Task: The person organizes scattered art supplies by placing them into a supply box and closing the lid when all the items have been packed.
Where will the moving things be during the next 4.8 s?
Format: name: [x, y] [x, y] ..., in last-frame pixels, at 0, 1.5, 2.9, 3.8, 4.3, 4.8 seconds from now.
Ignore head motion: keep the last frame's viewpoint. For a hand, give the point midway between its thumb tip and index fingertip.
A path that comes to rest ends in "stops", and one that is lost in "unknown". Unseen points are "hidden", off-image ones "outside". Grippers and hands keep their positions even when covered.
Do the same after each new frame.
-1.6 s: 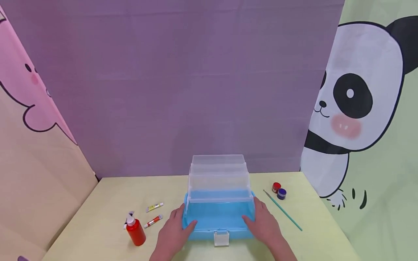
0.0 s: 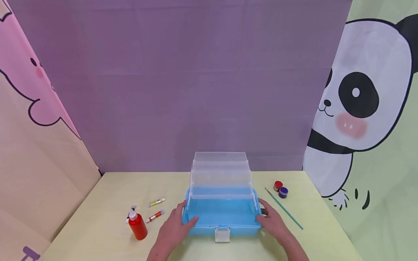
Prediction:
red paint bottle with white nozzle: [137, 225] [137, 225] [137, 225] [139, 223] [142, 219] [145, 214]
left hand: [187, 207] [150, 235] [133, 228] [141, 225] [142, 223] [142, 216]

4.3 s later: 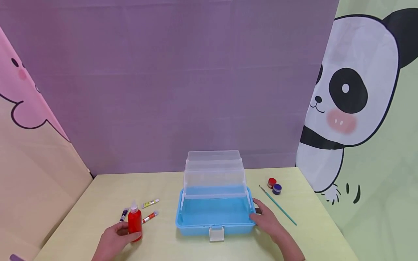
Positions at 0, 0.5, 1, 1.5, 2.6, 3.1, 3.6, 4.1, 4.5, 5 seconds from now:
red paint bottle with white nozzle: [135, 222] [137, 217] [144, 212] [160, 205] [185, 201] [192, 201] [197, 203] [202, 204] stops
left hand: [135, 225] [135, 218] [141, 214] [153, 207] [174, 203] [181, 202] [186, 204] [190, 204] stops

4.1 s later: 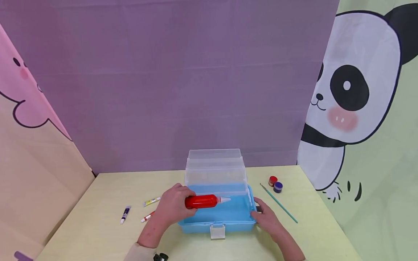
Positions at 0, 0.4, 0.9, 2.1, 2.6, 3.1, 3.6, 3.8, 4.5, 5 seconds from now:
red paint bottle with white nozzle: [202, 202] [204, 203] [204, 204] [203, 212] [200, 220] stops
left hand: [191, 202] [192, 204] [192, 204] [182, 198] [180, 199] [180, 202] [174, 206] [168, 210] [135, 211] [123, 212]

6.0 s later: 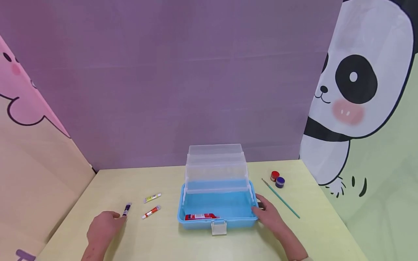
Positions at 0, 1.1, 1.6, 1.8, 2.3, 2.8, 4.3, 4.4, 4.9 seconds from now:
purple paint tube: [126, 210] [129, 210] [130, 207] [132, 204] [136, 191] [154, 177] [194, 169] [196, 169] [199, 168]
left hand: [120, 215] [122, 216] [122, 212] [124, 208] [128, 197] [143, 182] [182, 171] [183, 172] [187, 172]

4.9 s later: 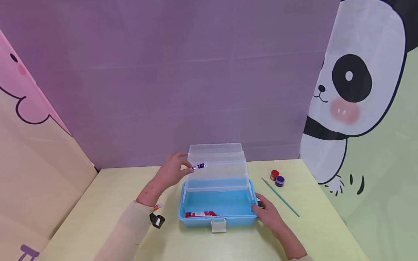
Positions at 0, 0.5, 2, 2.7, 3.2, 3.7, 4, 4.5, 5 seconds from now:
purple paint tube: [199, 167] [201, 170] [202, 185] stops
left hand: [187, 170] [190, 173] [191, 173] [184, 175] [171, 183] [157, 192] [151, 194] [142, 199] [146, 196]

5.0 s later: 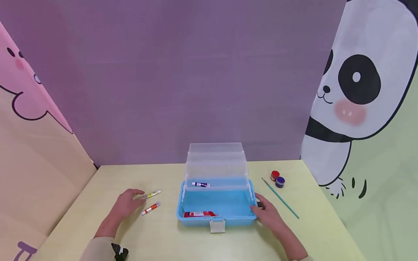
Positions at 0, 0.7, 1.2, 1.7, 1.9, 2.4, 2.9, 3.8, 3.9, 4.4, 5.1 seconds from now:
yellow paint tube: [152, 194] [153, 193] [154, 193] [152, 194] [152, 194] [150, 193] [153, 188] [167, 179] [169, 179] [174, 178] [185, 175]
left hand: [142, 195] [144, 196] [145, 195] [144, 196] [143, 196] [142, 195] [144, 190] [158, 182] [160, 182] [165, 179] [176, 177]

